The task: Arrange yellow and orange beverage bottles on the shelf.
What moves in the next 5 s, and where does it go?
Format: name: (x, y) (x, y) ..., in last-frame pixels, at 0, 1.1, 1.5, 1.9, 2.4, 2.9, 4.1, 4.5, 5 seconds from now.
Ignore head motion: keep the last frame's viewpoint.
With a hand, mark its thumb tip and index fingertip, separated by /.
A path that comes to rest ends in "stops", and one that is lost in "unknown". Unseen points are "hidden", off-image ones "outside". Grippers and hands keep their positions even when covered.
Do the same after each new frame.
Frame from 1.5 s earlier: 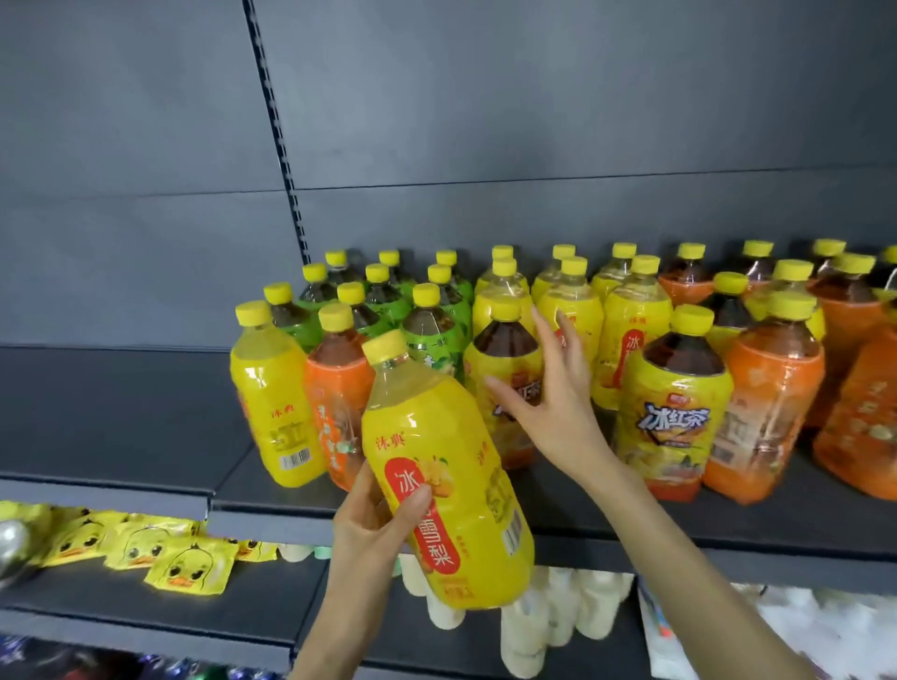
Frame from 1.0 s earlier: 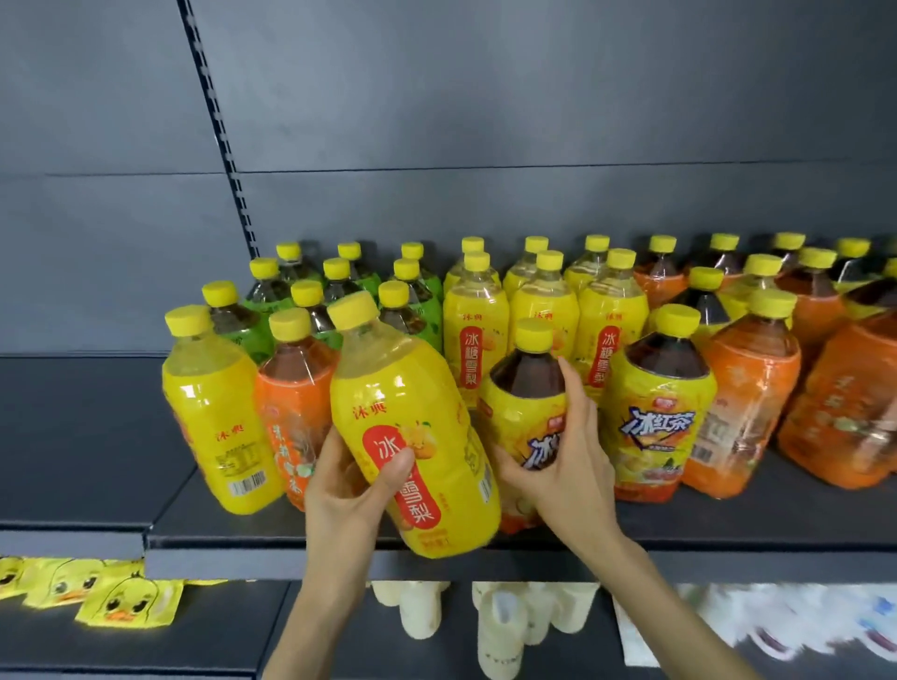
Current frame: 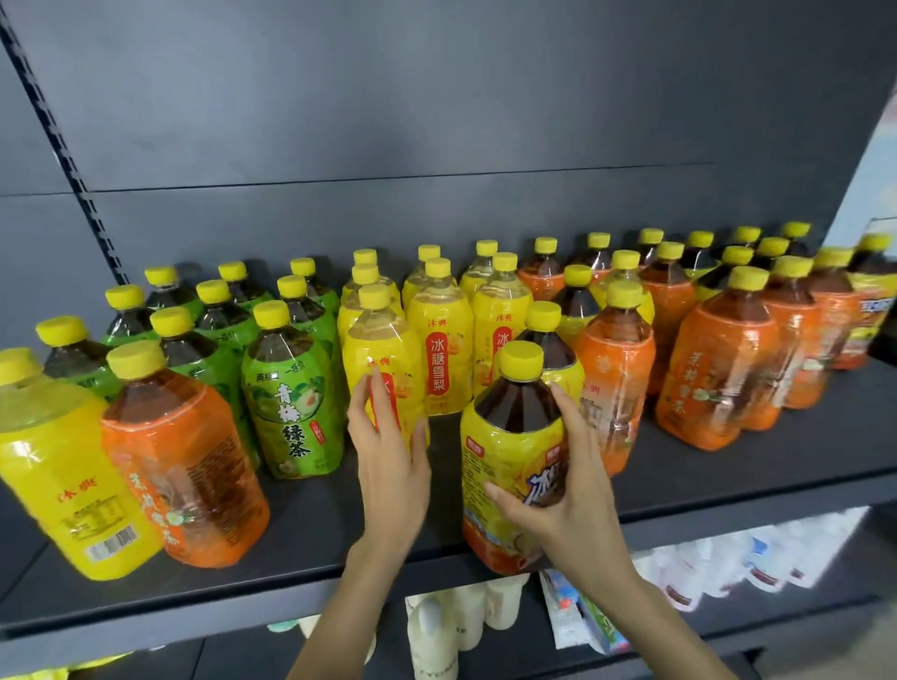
iced tea bottle with yellow label: (513, 460) outside outside outside outside outside stops
iced tea bottle with yellow label: (549, 358) (561, 416) (654, 424) (733, 430) (739, 439) (678, 441) (528, 420) (524, 416) (538, 396)
yellow pear drink bottle: (624, 285) (624, 285) (624, 285) (624, 285) (624, 285) (624, 285) (634, 301) (722, 234) (840, 245)
left hand: (418, 417)/(373, 366) (612, 434)/(491, 388) (717, 445)/(578, 404) (814, 466)/(657, 405) (828, 473)/(685, 407) (774, 484)/(627, 413) (591, 453)/(489, 397) (581, 436)/(480, 392) (662, 451)/(506, 394)
right hand: (486, 492)/(550, 381) (863, 451)/outside outside (882, 356)/outside (843, 404)/outside (742, 353)/(739, 304) (632, 238)/(636, 222) (730, 173)/(755, 133) outside

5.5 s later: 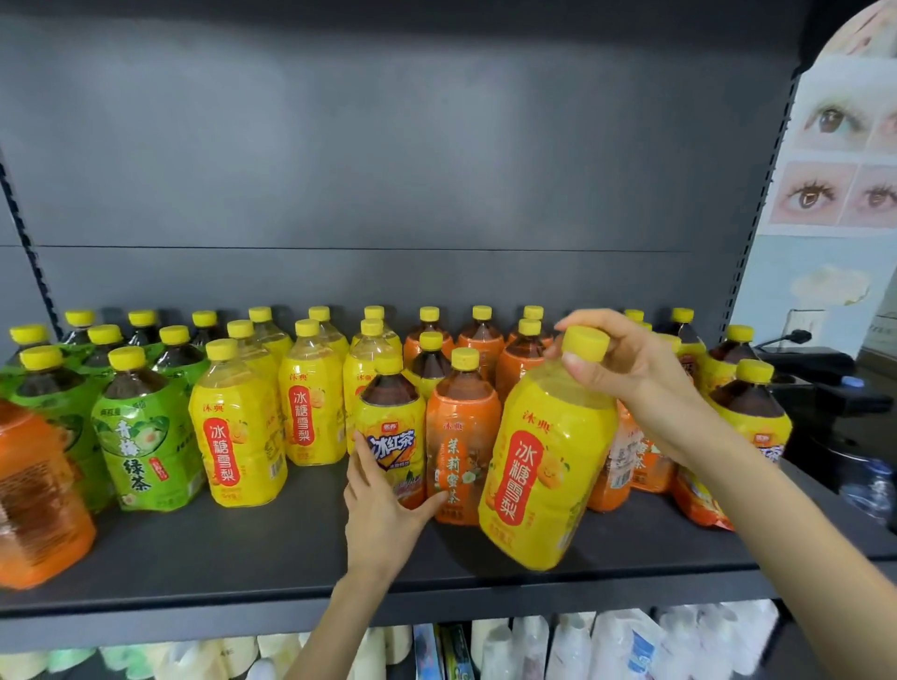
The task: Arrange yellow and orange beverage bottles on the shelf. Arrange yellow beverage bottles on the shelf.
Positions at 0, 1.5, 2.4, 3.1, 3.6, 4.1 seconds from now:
iced tea bottle with yellow label: (390, 435) (439, 415) stops
yellow pear drink bottle: (549, 451) (227, 489) (288, 422) (277, 426) (273, 413) (273, 413)
yellow pear drink bottle: outside outside outside outside outside (34, 443)
left hand: (450, 492)/(353, 430) (250, 534)/(201, 444) (84, 503)/(20, 460) outside outside outside
right hand: (559, 362)/(554, 329) (202, 502)/(258, 412) (277, 422)/(331, 378) (253, 479)/(312, 437) (176, 501)/(222, 468) outside/(17, 405)

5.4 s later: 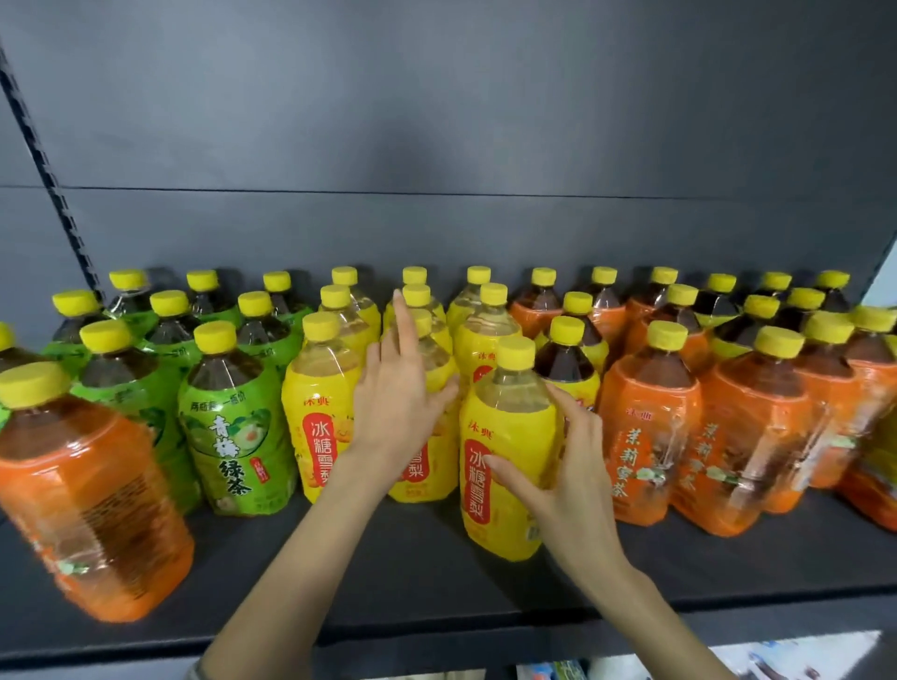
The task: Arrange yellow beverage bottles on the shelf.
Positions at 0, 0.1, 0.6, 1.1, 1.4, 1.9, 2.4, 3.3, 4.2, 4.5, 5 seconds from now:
iced tea bottle with yellow label: (566, 376) (566, 376) (566, 376) (570, 409) (576, 414) (570, 411) (570, 416) (594, 420) (482, 478) stops
yellow pear drink bottle: (509, 451) (505, 448) (498, 441) (494, 435) (492, 426) (488, 413) (483, 403) (502, 402) stops
iced tea bottle with yellow label: (580, 329) (580, 329) (580, 329) (580, 329) (580, 329) (580, 329) (580, 329) (580, 329) (580, 329) (580, 329) (577, 370)
orange jasmine tea bottle: (650, 425) (650, 425) (650, 425) (650, 425) (650, 425) (650, 425) (650, 425) (673, 442) (663, 440) stops
left hand: (461, 367)/(392, 284) (458, 368)/(391, 284) (555, 439)/(516, 310) (542, 439)/(511, 316) (539, 421)/(505, 308) (529, 426)/(501, 303) (571, 416)/(517, 295) (624, 401)/(570, 332) (496, 482)/(422, 376) (625, 363)/(554, 286) (615, 357)/(557, 313)
right hand: (487, 461)/(544, 380) (486, 453)/(538, 380) (546, 318)/(539, 286) (570, 351)/(561, 334) (588, 354)/(569, 339) (567, 335)/(565, 320) (573, 345)/(562, 322) (653, 416)/(732, 342) (648, 425)/(714, 341) (656, 438)/(720, 360) (660, 432)/(704, 367)

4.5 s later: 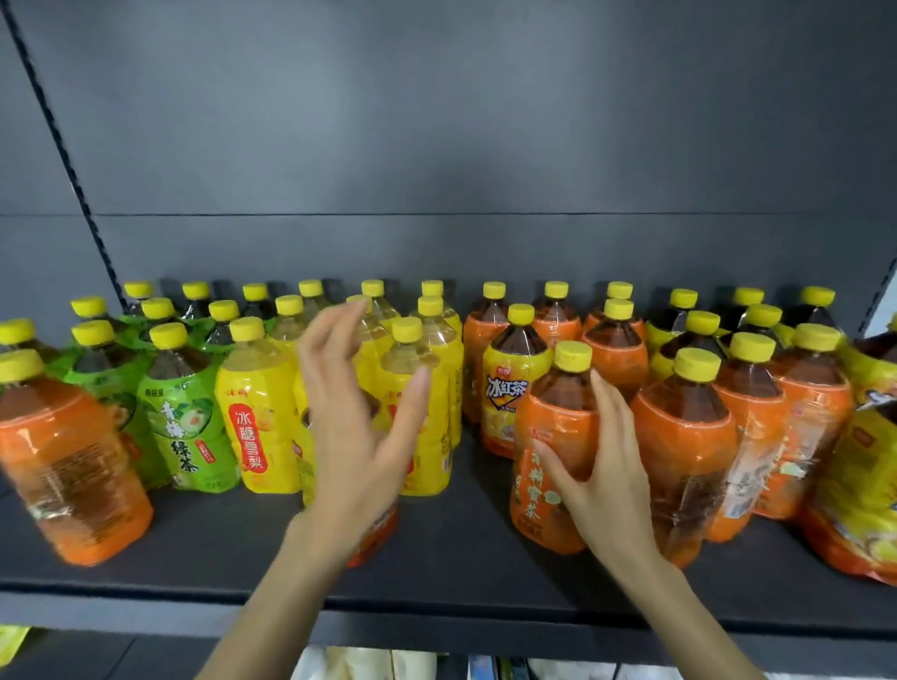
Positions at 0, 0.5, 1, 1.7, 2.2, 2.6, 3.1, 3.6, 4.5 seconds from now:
iced tea bottle with yellow label: (362, 484) (362, 484) (362, 484) (362, 484) (362, 484) (362, 484) (362, 484) (337, 452) (342, 451)
iced tea bottle with yellow label: (513, 381) (515, 381) (519, 394) (517, 376) (443, 281) (140, 344) (243, 469) (246, 462) (246, 462)
orange jasmine tea bottle: (556, 449) (562, 446) (561, 448) (575, 458) (566, 454) (547, 447) (535, 424) (521, 419) (492, 378)
left hand: (422, 364)/(361, 295) (544, 368)/(500, 325) (536, 397)/(496, 346) (547, 381)/(487, 316) (476, 252)/(397, 198) (142, 303)/(32, 259) (264, 453)/(184, 412) (376, 468)/(281, 423) (378, 476)/(305, 431)
right hand: (535, 444)/(596, 371) (538, 439)/(592, 378) (538, 436)/(591, 378) (547, 440)/(604, 392) (536, 436)/(589, 386) (523, 433)/(578, 377) (521, 416)/(557, 347) (520, 417)/(551, 367) (487, 441)/(521, 375)

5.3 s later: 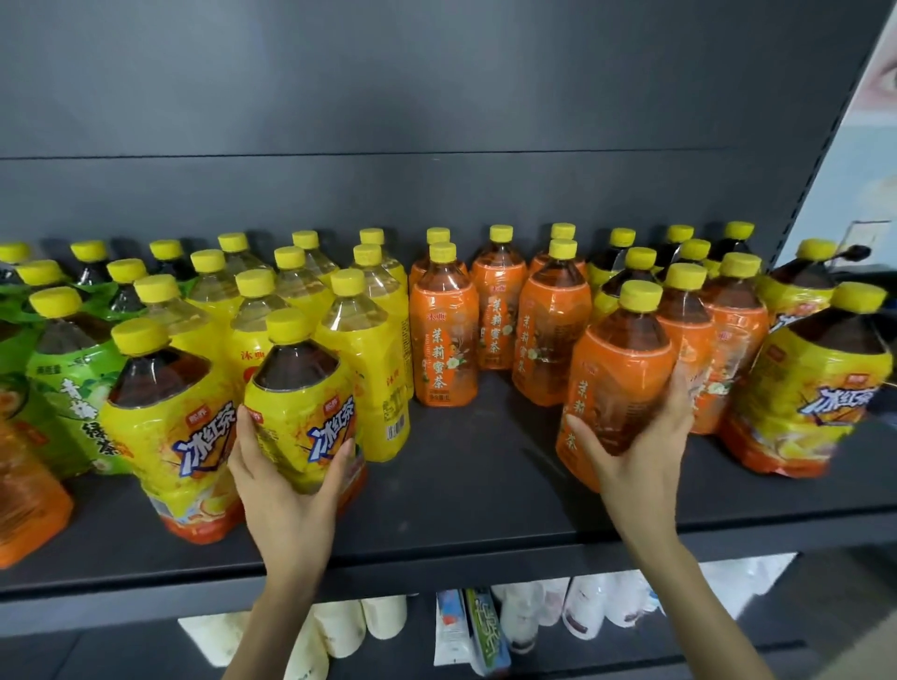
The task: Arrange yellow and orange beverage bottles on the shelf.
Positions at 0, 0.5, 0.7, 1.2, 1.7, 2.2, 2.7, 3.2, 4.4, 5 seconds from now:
iced tea bottle with yellow label: (304, 414) (303, 415) (307, 415) (305, 412) (304, 413) (302, 412) (301, 412) (328, 423) (379, 426) (424, 432)
orange jasmine tea bottle: (617, 388) (555, 386) (509, 380) (454, 362) stops
orange jasmine tea bottle: (552, 325) (552, 325) (552, 325) (552, 325) (552, 326) (540, 325) (511, 325) (510, 288) stops
orange jasmine tea bottle: (684, 336) (684, 336) (684, 336) (684, 336) (684, 336) (684, 336) (684, 336) (684, 336) (527, 358) (522, 356)
left hand: (346, 444)/(238, 404) (346, 444)/(238, 402) (347, 445)/(240, 402) (350, 448)/(239, 401) (349, 447)/(238, 401) (349, 449)/(240, 400) (348, 448)/(240, 401) (377, 459)/(269, 405) (433, 459)/(319, 405) (455, 483)/(365, 399)
right hand: (574, 414)/(677, 360) (546, 424)/(602, 339) (498, 416)/(557, 335) (446, 392)/(501, 325) (548, 312)/(572, 277) (529, 323)/(569, 267) (514, 325)/(532, 265) (589, 349)/(578, 323) (520, 367)/(568, 322) (578, 434)/(596, 396)

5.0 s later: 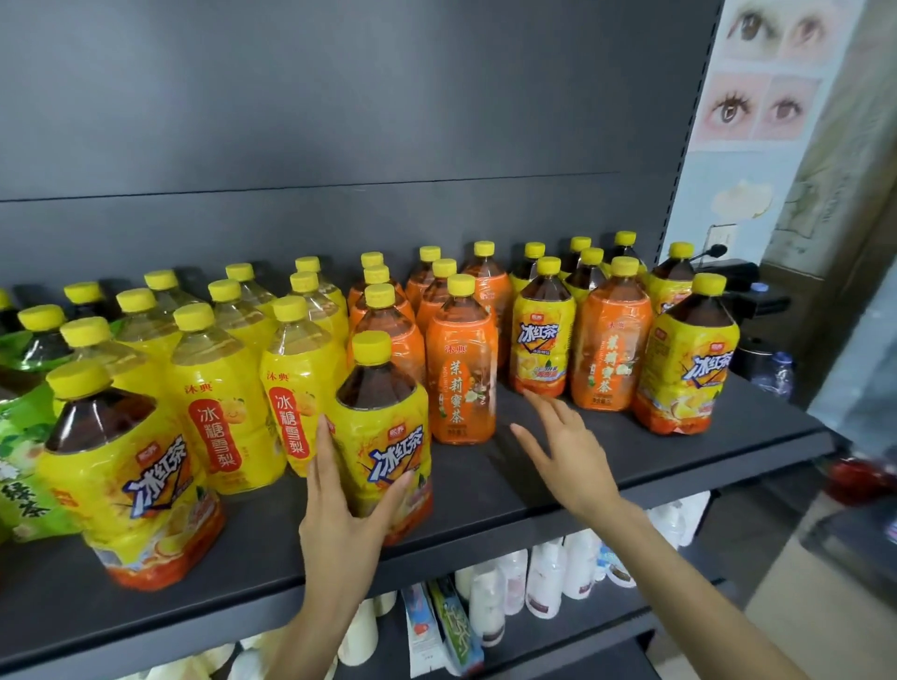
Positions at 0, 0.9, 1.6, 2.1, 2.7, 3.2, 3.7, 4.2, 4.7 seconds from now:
iced tea bottle with yellow label: (687, 359) (687, 359) (687, 359) (687, 359) (689, 354) (693, 344) (715, 329) stops
iced tea bottle with yellow label: (380, 437) (688, 429) (791, 339) (743, 328) stops
orange jasmine tea bottle: (611, 336) (611, 336) (624, 332) (616, 333) (619, 337) (603, 355) (576, 366) (561, 370) (548, 354)
iced tea bottle with yellow label: (541, 329) (541, 329) (541, 329) (541, 329) (541, 329) (541, 329) (553, 324) (552, 330) (601, 336)
left hand: (414, 477)/(322, 412) (705, 459)/(639, 375) (652, 323)/(588, 282) (649, 324)/(587, 293) (648, 327)/(586, 291) (647, 344)/(563, 308) (599, 362)/(545, 310) (578, 390)/(552, 319) (558, 357)/(528, 308)
right hand: (516, 422)/(528, 388) (701, 424)/(689, 366) (773, 327)/(817, 293) (740, 326)/(765, 290) (671, 355)/(688, 313) (666, 345)/(682, 308) (571, 296)/(575, 259) (542, 333)/(568, 265) (588, 333)/(595, 284)

